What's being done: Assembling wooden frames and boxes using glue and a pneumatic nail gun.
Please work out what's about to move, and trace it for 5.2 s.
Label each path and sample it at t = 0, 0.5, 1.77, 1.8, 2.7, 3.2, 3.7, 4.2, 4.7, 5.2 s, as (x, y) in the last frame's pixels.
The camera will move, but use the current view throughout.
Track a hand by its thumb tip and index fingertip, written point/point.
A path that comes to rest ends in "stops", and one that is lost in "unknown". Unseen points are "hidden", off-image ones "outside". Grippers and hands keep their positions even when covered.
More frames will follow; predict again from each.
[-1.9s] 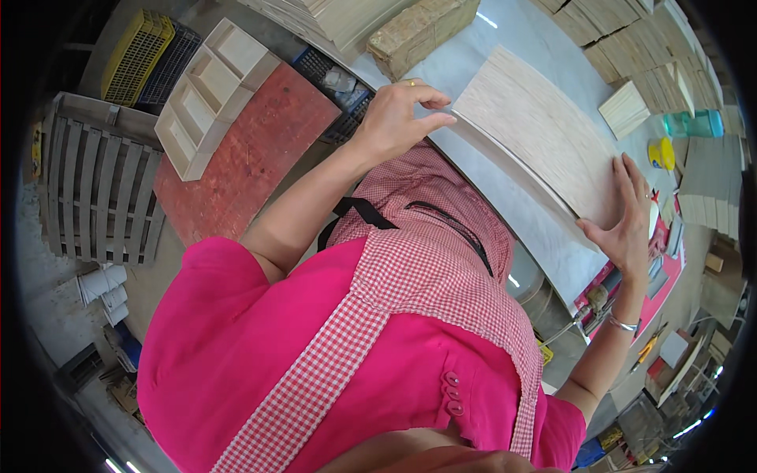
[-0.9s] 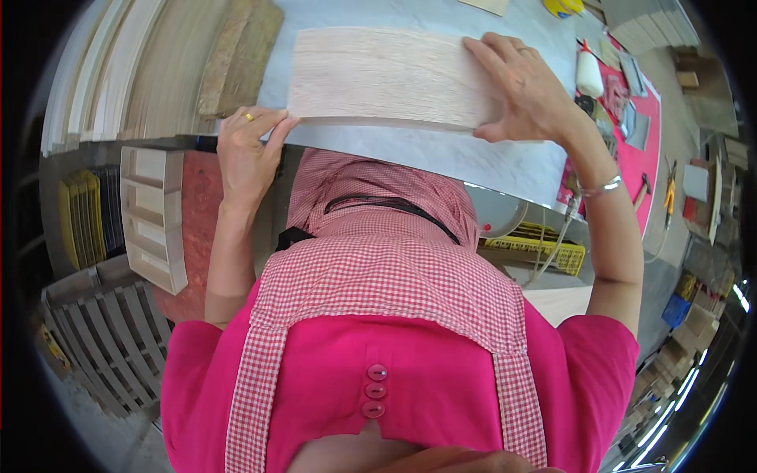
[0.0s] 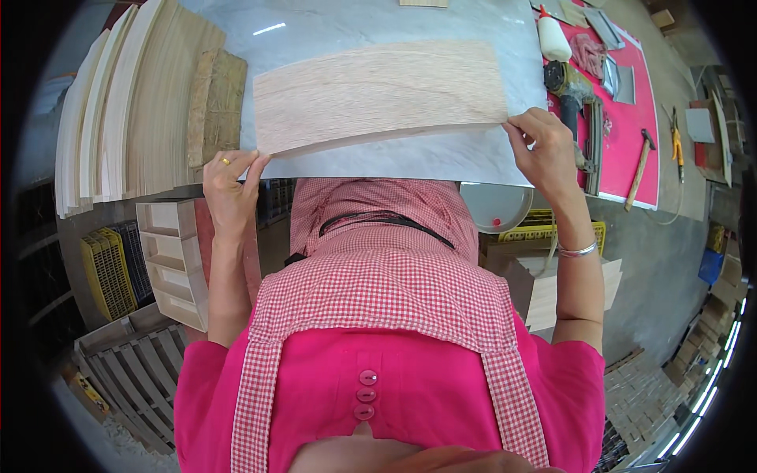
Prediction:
wooden box with plywood panel: (381, 95) (383, 93) (360, 88) (361, 88) (357, 91) (377, 80) (367, 91) (374, 82) (368, 86) (357, 83)
pneumatic nail gun: (574, 97) (574, 97) (605, 129) (603, 130) (584, 131) (578, 156) (584, 133) (543, 120) (529, 112) (470, 116)
left hand: (261, 158)/(255, 153) (262, 163)/(253, 154) (464, 117)/(459, 65) (464, 117)/(460, 65) (466, 122)/(457, 66) (452, 109)/(446, 57) (331, 136)/(319, 70) (351, 119)/(323, 63) (341, 139)/(321, 75) (320, 141)/(309, 91)
right hand: (510, 125)/(514, 122) (515, 128)/(519, 120) (587, 163)/(599, 177) (584, 166)/(596, 179) (562, 177)/(578, 188) (532, 150)/(533, 168) (551, 160)/(553, 169) (521, 167)/(536, 171) (507, 167)/(527, 162) (447, 170)/(466, 154)

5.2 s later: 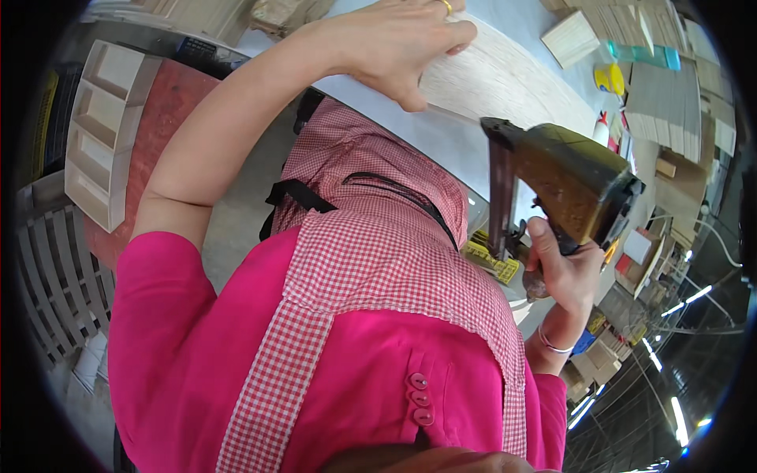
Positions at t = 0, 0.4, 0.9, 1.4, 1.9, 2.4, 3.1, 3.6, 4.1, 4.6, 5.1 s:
wooden box with plywood panel: (503, 83) (490, 73) (500, 71) (407, 66) (502, 64) (492, 86) (488, 121) (485, 94) (478, 108) (481, 108) (504, 117)
pneumatic nail gun: (565, 187) (525, 170) (527, 164) (543, 185) (582, 239) (567, 229) (561, 251) (565, 226) (591, 230) (589, 231) (576, 228)
left hand: (415, 91)/(448, 41) (408, 103)/(442, 44) (412, 76)/(435, 30) (335, 173)/(309, 75) outside outside outside outside (410, 114)/(428, 56) (415, 120)/(447, 75) (451, 136)/(492, 81)
right hand: (534, 214)/(539, 203) (488, 206)/(500, 186) (481, 201)/(492, 188) (502, 223)/(523, 195) (558, 256)/(582, 235) (541, 251)/(563, 233) (532, 273)/(554, 254) (541, 250)/(556, 236) (566, 242)/(570, 246) (566, 242)/(566, 246) (553, 241)/(556, 244)

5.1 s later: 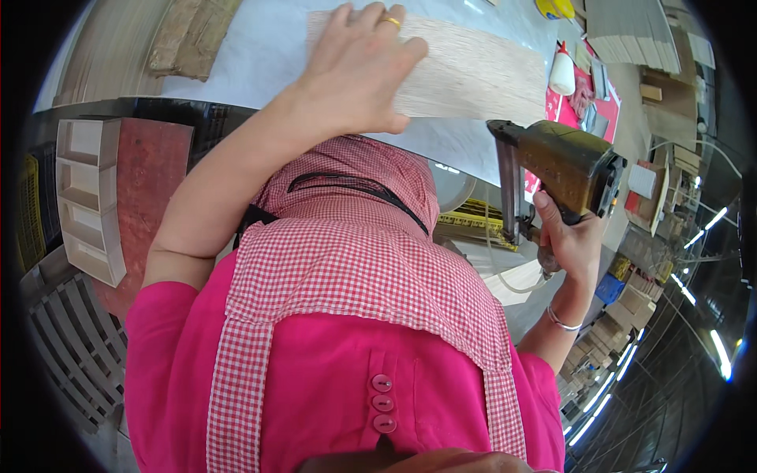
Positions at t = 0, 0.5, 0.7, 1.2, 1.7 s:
wooden box with plywood panel: (440, 69) (451, 69) (446, 71) (410, 61) (412, 59)
pneumatic nail gun: (562, 169) (555, 163) (553, 161) (494, 156) (479, 156)
left hand: (390, 106)/(414, 36) (422, 109)/(426, 48) (403, 116)/(414, 33) (362, 115)/(335, 14) (365, 117)/(328, 6)
right hand: (539, 190)/(544, 193) (525, 189)/(531, 188) (521, 189)/(530, 182) (449, 212)/(474, 171) (435, 202)/(465, 165)

